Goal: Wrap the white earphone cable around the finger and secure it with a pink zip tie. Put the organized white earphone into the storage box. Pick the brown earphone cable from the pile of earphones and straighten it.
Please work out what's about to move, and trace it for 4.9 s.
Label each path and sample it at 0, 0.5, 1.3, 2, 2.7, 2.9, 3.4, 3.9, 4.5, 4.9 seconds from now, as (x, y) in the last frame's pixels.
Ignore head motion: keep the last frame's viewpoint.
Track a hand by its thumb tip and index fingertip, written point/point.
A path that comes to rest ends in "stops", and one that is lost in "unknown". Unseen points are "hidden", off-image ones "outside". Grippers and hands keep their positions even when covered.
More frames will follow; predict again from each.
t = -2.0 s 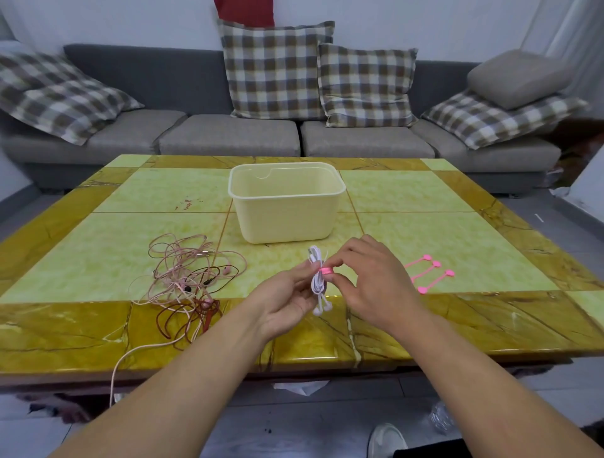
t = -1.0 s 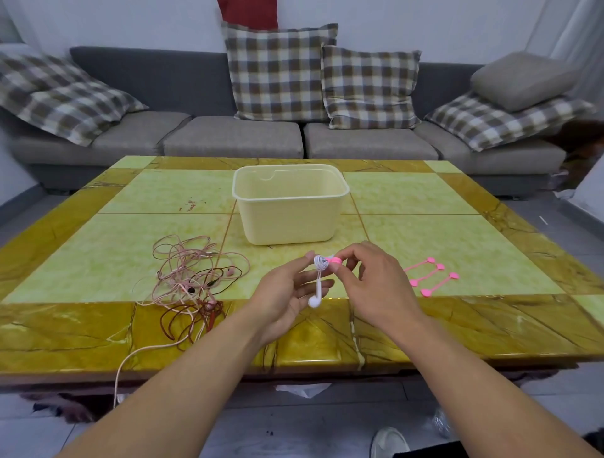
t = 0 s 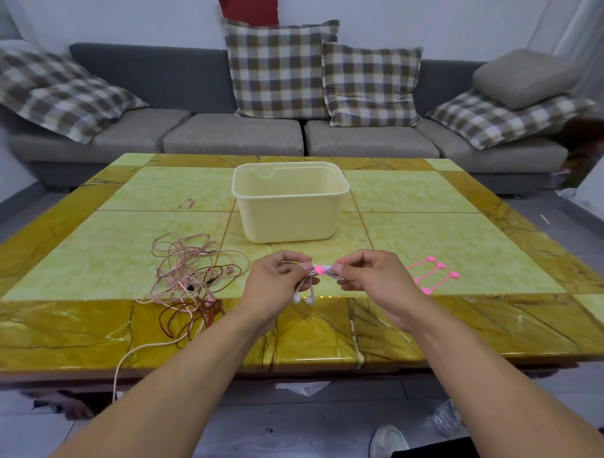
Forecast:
white earphone bundle with pink tie: (318, 272) (311, 271) (329, 242) (326, 243) (314, 231) (323, 244) (330, 259) hidden hidden hidden
cream plastic storage box: (291, 202) (291, 202) (291, 202) (295, 199) (317, 239) (314, 234) (314, 233) (314, 233) (309, 232) (301, 217)
left hand: (310, 264)/(309, 263) (306, 258)/(304, 257) (261, 185)/(277, 205) (268, 238)/(284, 247) (283, 284)/(304, 303) (277, 277)/(301, 296) (279, 277)/(302, 295) (278, 276)/(299, 290) (275, 236)/(297, 246) (256, 229)/(274, 237)
right hand: (333, 269)/(334, 269) (308, 260)/(302, 276) (329, 227)/(317, 233) (317, 231)/(313, 231) (307, 232)/(305, 230) (322, 245)/(323, 243) (324, 272)/(331, 264) (336, 271)/(337, 262) (311, 236)/(313, 239) (305, 213)/(305, 210)

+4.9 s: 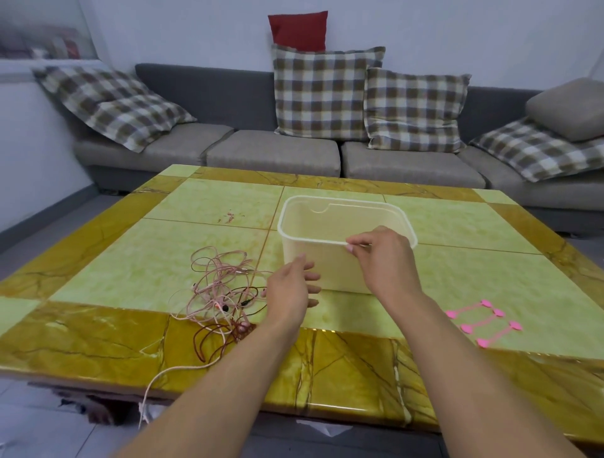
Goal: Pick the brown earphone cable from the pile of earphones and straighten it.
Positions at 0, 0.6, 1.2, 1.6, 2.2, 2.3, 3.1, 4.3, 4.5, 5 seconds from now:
cream plastic storage box: (345, 245) (327, 227) stops
brown earphone cable: (227, 332) (227, 332) (227, 332) (234, 356) (319, 294) (326, 297) (325, 330) (299, 335) (298, 330) (331, 306)
left hand: (299, 254)/(316, 264) (259, 272)/(262, 266) (241, 278)/(248, 270) (253, 279)/(263, 276) (276, 292)/(273, 296) (271, 285)/(274, 296) (309, 309)/(302, 298) (272, 275)/(284, 290) (260, 274)/(276, 284) (222, 277)/(231, 287)
right hand: (352, 242)/(351, 238) (325, 226)/(323, 214) (278, 337)/(271, 345) (256, 343)/(266, 349) (414, 260)/(413, 254) (419, 262)/(416, 254) (340, 289)/(333, 295) (301, 316)/(297, 304) (305, 303)/(296, 301) (358, 278)/(341, 277)

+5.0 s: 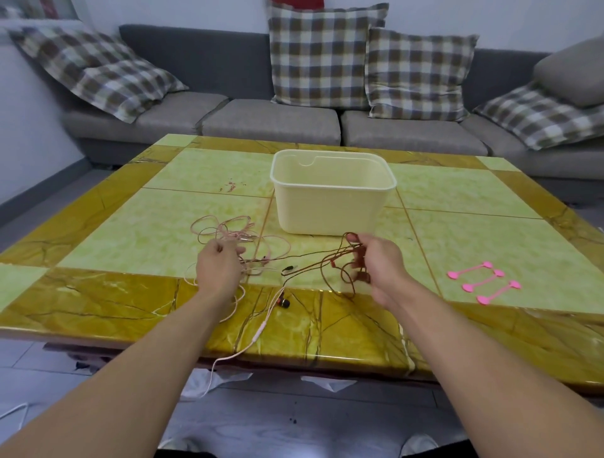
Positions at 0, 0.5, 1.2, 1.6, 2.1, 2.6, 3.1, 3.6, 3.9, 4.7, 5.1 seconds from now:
brown earphone cable: (341, 263) (287, 277) (359, 283) (364, 272) (345, 254) (392, 281) (378, 279) (381, 281) (368, 252) (342, 264) (355, 262)
tangled pink earphones: (226, 241) (222, 243) (225, 244) (225, 243) (220, 245) (227, 241) (220, 251) stops
left hand: (228, 242)/(238, 251) (266, 252)/(254, 250) (267, 255)/(260, 271) (260, 267)/(256, 265) (242, 268)/(241, 254) (253, 239)/(249, 240) (349, 274)/(348, 261) (367, 254)/(369, 277) (329, 243)/(336, 258) (308, 224)/(313, 233) (345, 232)/(324, 254)
right hand: (364, 240)/(347, 240) (292, 281)/(289, 264) (369, 234)/(364, 232) (296, 280)/(306, 265) (390, 213)/(380, 204) (365, 237)/(361, 239) (381, 313)/(378, 275) (391, 272)/(391, 267) (449, 220)/(445, 219) (390, 242)/(384, 250) (439, 216)/(433, 214)

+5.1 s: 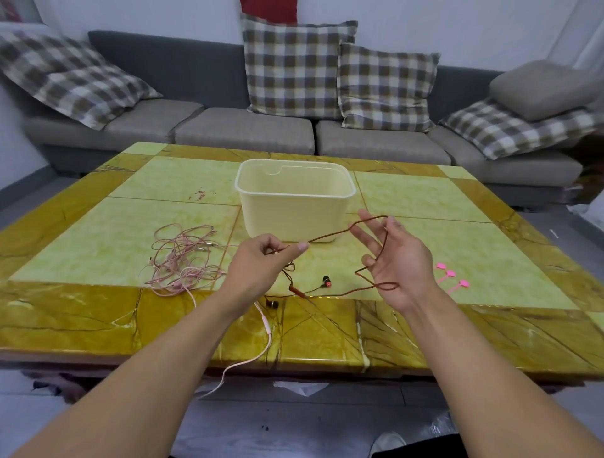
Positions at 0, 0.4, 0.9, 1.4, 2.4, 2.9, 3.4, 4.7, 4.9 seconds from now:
brown earphone cable: (312, 266) (305, 274) (318, 275) (321, 278) (319, 289) (320, 283) stops
left hand: (302, 238)/(284, 259) (284, 236)/(286, 253) (298, 238)/(296, 260) (298, 244)/(299, 253) (309, 254)/(313, 260) (312, 258)/(315, 261) (306, 253)/(303, 248) (307, 257)/(307, 257) (309, 259)/(303, 247)
right hand: (388, 222)/(382, 220) (316, 268)/(321, 266) (334, 225)/(330, 231) (362, 222)/(353, 227) (319, 248)/(314, 255) (338, 235)/(335, 242) (311, 261)/(314, 260) (316, 253)/(315, 251) (322, 252)/(320, 252)

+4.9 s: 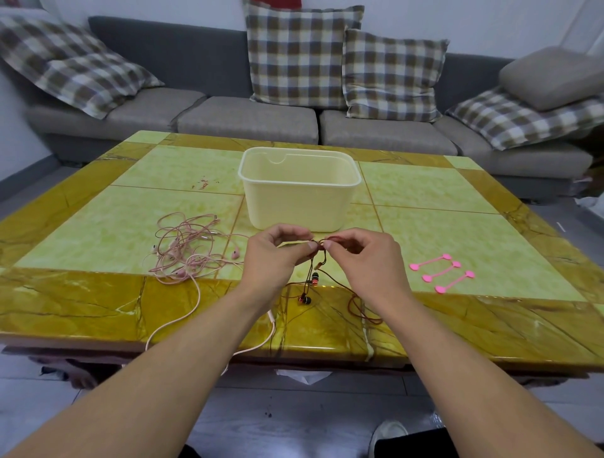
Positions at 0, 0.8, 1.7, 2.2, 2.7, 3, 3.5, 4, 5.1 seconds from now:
brown earphone cable: (322, 272) (325, 274) (333, 279) (339, 281) (338, 280) (335, 280) (333, 281) (334, 282) (338, 299)
left hand: (314, 247)/(307, 235) (314, 249)/(317, 252) (313, 243)/(313, 240) (320, 244)/(325, 245) (326, 253)/(326, 240) (325, 251)/(322, 242) (326, 252)/(323, 244) (326, 260)/(323, 247) (330, 263)/(324, 257)
right hand: (327, 240)/(325, 240) (325, 242)/(323, 238) (339, 239)/(331, 237) (338, 237)/(337, 238) (335, 233)/(335, 249) (332, 238)/(330, 246) (337, 243)/(332, 252) (332, 247)/(332, 249) (324, 243)/(325, 257)

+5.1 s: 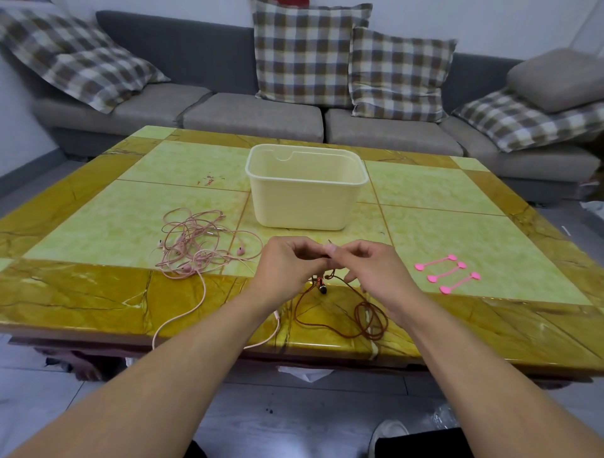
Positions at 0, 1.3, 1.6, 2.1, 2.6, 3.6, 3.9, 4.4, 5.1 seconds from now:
brown earphone cable: (344, 297) (370, 285) (374, 282) (373, 287) (370, 293) (365, 300) (335, 266) (345, 233) (327, 272)
left hand: (337, 261)/(331, 255) (305, 229)/(302, 234) (299, 245)/(295, 252) (314, 243)/(324, 208) (308, 224)/(302, 227) (333, 249)/(326, 268) (252, 207)/(271, 226) (307, 225)/(304, 219) (338, 230)/(336, 253)
right hand: (332, 241)/(331, 255) (368, 223)/(363, 226) (388, 209)/(382, 209) (358, 216)/(353, 217) (349, 234)/(346, 233) (339, 252)/(334, 248) (346, 290)/(348, 291) (360, 240)/(356, 246) (368, 229)/(361, 215)

